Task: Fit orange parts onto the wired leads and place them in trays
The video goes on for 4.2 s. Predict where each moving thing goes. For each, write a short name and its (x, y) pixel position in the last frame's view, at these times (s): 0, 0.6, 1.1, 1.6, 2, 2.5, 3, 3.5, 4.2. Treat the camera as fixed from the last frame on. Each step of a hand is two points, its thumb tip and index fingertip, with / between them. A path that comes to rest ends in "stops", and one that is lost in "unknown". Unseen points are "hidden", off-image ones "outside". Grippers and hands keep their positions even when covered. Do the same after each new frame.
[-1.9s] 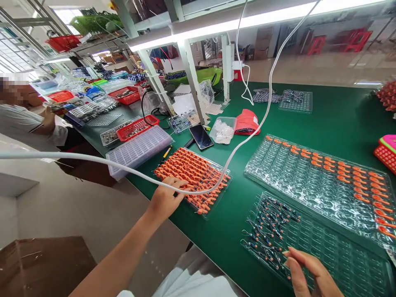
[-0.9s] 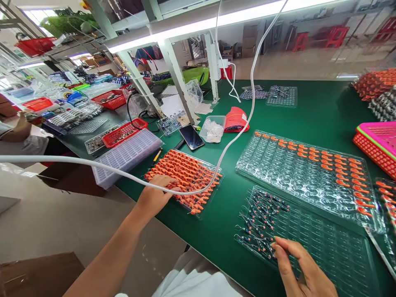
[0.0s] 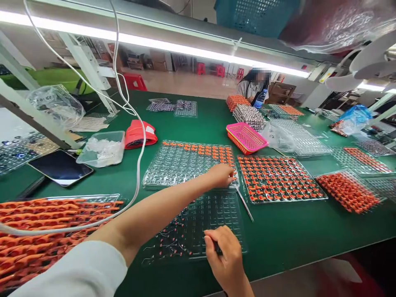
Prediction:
small orange plastic part: (232, 175) (232, 172) (232, 174) (232, 174) (231, 176) (232, 175) (233, 173) (229, 178) (172, 224)
left hand: (233, 180)/(231, 179) (235, 178)/(232, 176) (233, 181)/(233, 179) (232, 180)/(233, 179) (233, 183)/(230, 181) (236, 181)/(230, 179) (236, 180)/(230, 178) (228, 183)/(228, 183) (171, 228)/(175, 222)
right hand: (210, 238)/(204, 237) (210, 238)/(204, 238) (210, 237)/(205, 236) (211, 237)/(206, 237) (210, 237)/(205, 237) (211, 236)/(205, 236) (211, 236)/(205, 237) (212, 235)/(206, 235) (195, 248)/(192, 250)

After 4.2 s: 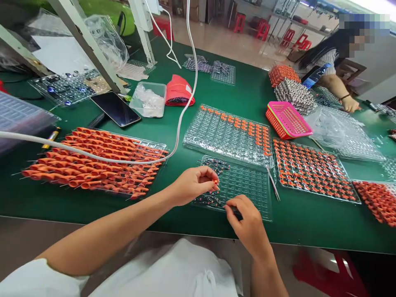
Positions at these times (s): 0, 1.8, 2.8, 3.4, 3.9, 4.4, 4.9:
smartphone: (116, 109) (116, 109) (116, 109) (107, 103) (125, 110) (92, 106) (199, 168)
small orange plastic part: (215, 181) (208, 187) (234, 193) hidden hidden hidden hidden
left hand: (215, 184)/(218, 181) (218, 190)/(217, 192) (225, 190)/(227, 185) (35, 135)/(49, 123) outside unknown
right hand: (231, 205)/(227, 206) (224, 189)/(224, 187) (249, 196)/(245, 189) (94, 124)/(96, 104) (107, 109)/(115, 103) (54, 117)/(71, 69) (178, 187)/(202, 150)

